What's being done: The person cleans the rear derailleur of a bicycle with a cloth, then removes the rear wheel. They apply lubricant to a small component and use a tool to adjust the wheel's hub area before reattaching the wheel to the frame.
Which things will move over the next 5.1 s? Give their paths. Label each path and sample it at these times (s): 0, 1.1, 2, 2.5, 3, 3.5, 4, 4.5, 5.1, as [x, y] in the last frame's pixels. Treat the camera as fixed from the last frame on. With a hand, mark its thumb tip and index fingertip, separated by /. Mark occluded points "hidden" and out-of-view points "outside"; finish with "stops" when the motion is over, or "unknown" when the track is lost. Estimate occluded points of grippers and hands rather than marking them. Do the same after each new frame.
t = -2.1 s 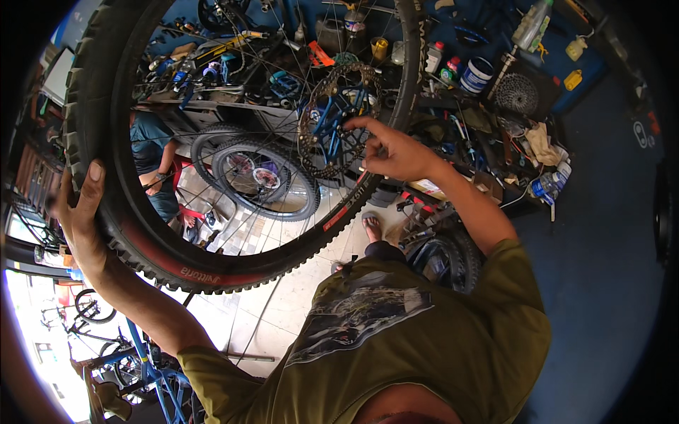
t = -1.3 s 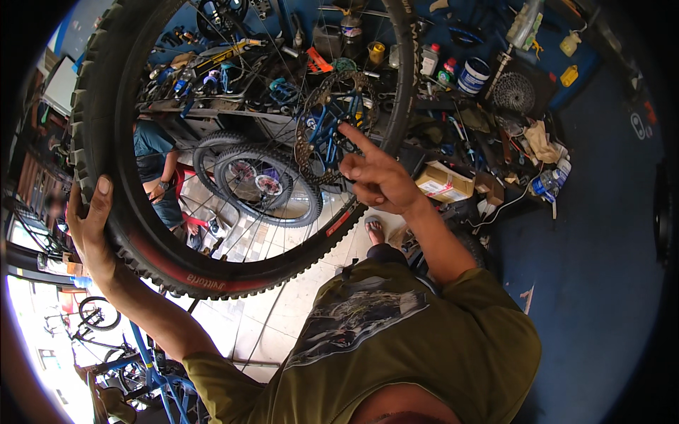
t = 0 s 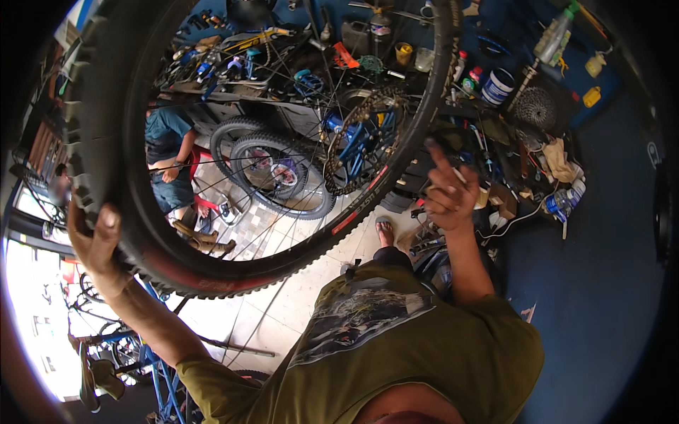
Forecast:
bicycle wheel with red-striped knobby tire: [271, 127] [284, 275] [277, 315] [336, 232] [289, 132] [282, 114] [275, 114] [273, 126] [268, 135]
left hand: [96, 203]/[84, 185] [274, 288]/[274, 270] [271, 324]/[252, 305] [274, 300]/[276, 248] [143, 255]/[77, 196] [99, 176]/[76, 150] [95, 152]/[74, 133] [109, 127]/[93, 104] [125, 106]/[100, 70]
right hand: [466, 169]/[432, 143] [420, 168]/[406, 154] [387, 177]/[381, 165] [509, 158]/[511, 151] [529, 144]/[535, 139] [495, 96]/[505, 82] [489, 93]/[498, 82] [490, 101]/[495, 79] [391, 170]/[365, 141]

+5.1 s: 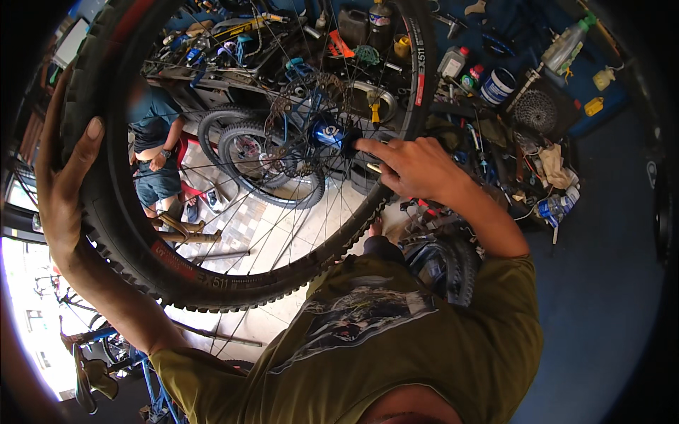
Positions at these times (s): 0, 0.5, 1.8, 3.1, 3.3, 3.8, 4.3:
bicycle wheel with red-striped knobby tire: [255, 138] [252, 139] [254, 135] [300, 194] [312, 230] [330, 204] [337, 184]
left hand: [97, 114]/[73, 73] [100, 117]/[77, 79] [99, 129]/[77, 86] [207, 235]/[173, 146] [290, 223]/[305, 172] [305, 213]/[327, 191] [305, 178]/[321, 162]
right hand: [385, 171]/[358, 141] [380, 176]/[356, 143] [367, 189]/[349, 151] [436, 237]/[434, 223] [448, 241]/[453, 238] [487, 178]/[494, 167] [482, 139]/[486, 137]

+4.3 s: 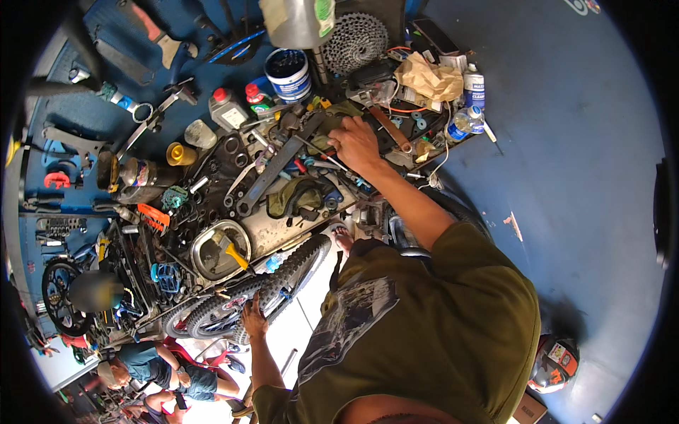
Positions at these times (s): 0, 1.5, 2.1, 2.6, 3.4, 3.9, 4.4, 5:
bicycle wheel with red-striped knobby tire: [282, 286] [290, 277] [292, 276] [286, 279] stops
blue bearing press adapter: [399, 123] [402, 126] [398, 117] [323, 154] [285, 186] [250, 203] [230, 218] [233, 219]
steel ring bearing: hidden hidden hidden hidden [223, 191] [218, 225] [233, 216] [235, 218]
left hand: [262, 312]/[255, 291] [298, 264]/[291, 252] [300, 258]/[295, 242] [234, 225]/[229, 218] [218, 200]/[215, 179] [211, 239]/[210, 209] [236, 225]/[226, 203] [240, 227]/[228, 208]
right hand: [332, 144]/[333, 136] [404, 137]/[402, 119] [402, 126]/[393, 106] [329, 167]/[318, 143] [293, 196]/[279, 178] [260, 214]/[241, 196] [242, 228]/[221, 208] [244, 230]/[223, 211]

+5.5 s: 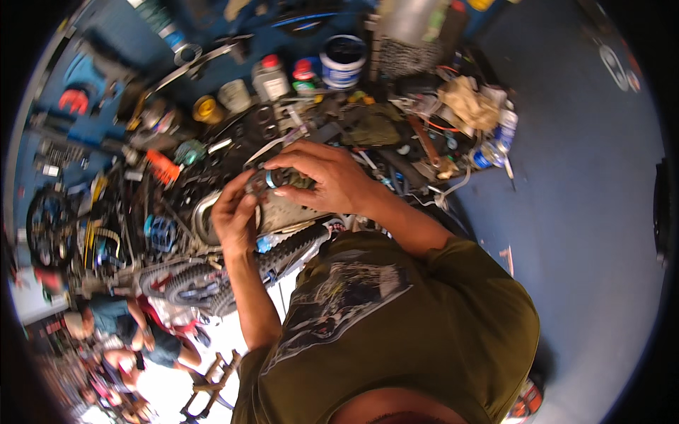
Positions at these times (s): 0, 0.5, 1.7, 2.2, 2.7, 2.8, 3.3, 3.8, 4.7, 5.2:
blue bearing press adapter: [273, 178] [441, 148] hidden [437, 140] stops
blue bearing press adapter: hidden hidden [445, 129] [330, 160] [320, 164] [321, 164] [455, 130] [451, 134] stops
steel ring bearing: [257, 184] [281, 196] [316, 177] [321, 166] [315, 168] [311, 169] [313, 178] [311, 183] [309, 175] [309, 174]
left hand: [255, 196]/[250, 172] [277, 203]/[276, 184] [310, 183]/[313, 165] [317, 175]/[320, 155] [312, 176]/[318, 155] [310, 174]/[316, 154] [306, 183]/[311, 166] [304, 188]/[308, 172] [300, 178]/[310, 164] [300, 177]/[308, 163]
right hand: [282, 194]/[271, 166] [435, 147]/[443, 140] [450, 138]/[440, 119] [339, 178]/[335, 150] [330, 181]/[326, 151] [329, 181]/[324, 152] [452, 134]/[459, 124] [402, 147]/[398, 139] [409, 157]/[401, 144] [433, 102]/[432, 83]

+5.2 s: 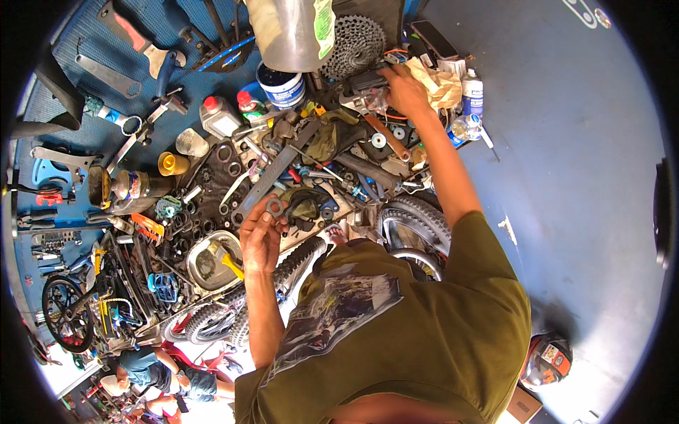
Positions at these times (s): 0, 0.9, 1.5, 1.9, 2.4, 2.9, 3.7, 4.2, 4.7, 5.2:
steel ring bearing: [275, 208] [259, 219] [258, 219] [265, 196] [255, 210] [259, 214] [262, 214] [266, 212] [261, 226] [264, 223]
small black case: [369, 81] [449, 19] [469, 32] hidden hidden hidden hidden hidden hidden hidden
crumpled brown paper: [437, 85] [437, 85] [437, 85] [437, 85] [437, 85] [437, 85] [443, 61] [452, 76] [436, 77] [436, 77]
left hand: [266, 214]/[272, 196] [254, 225]/[257, 208] [253, 222]/[256, 207] [257, 202]/[262, 188] [250, 215]/[254, 199] [252, 221]/[255, 204] [255, 220]/[258, 204] [260, 218]/[263, 203] [256, 232]/[258, 217] [258, 229]/[260, 216]
right hand: [387, 92]/[381, 72] [444, 30]/[463, 27] [464, 42]/[487, 43] unknown

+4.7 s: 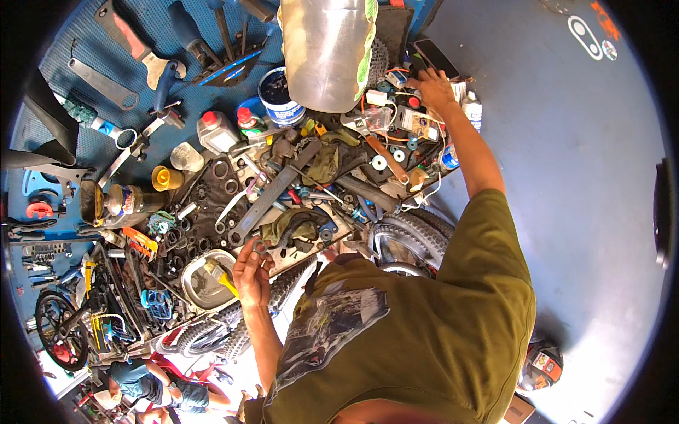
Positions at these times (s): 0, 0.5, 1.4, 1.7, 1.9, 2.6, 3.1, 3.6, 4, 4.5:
blue bearing press adapter: hidden hidden [329, 168] [274, 218] [263, 231] [263, 244] [268, 245] [263, 230] [253, 241] [270, 242]
steel ring bearing: [260, 247] [262, 245] [287, 209] [270, 220] [262, 225] [263, 236] [265, 244] [263, 232] [253, 244] [271, 244]
left hand: [255, 254]/[256, 238] [257, 251]/[258, 236] [277, 218]/[284, 196] [262, 231]/[266, 208] [259, 234]/[259, 213] [260, 244]/[259, 220] [264, 247]/[262, 227] [265, 231]/[265, 217] [257, 240]/[254, 231] [276, 241]/[274, 232]
right hand: [420, 93]/[413, 84] [410, 89]/[416, 81] [335, 176]/[333, 155] [283, 230]/[287, 217] [278, 241]/[277, 227] [277, 254]/[259, 230] [281, 261]/[269, 237] [318, 179]/[315, 153] [348, 184]/[348, 173] [346, 208]/[351, 194]

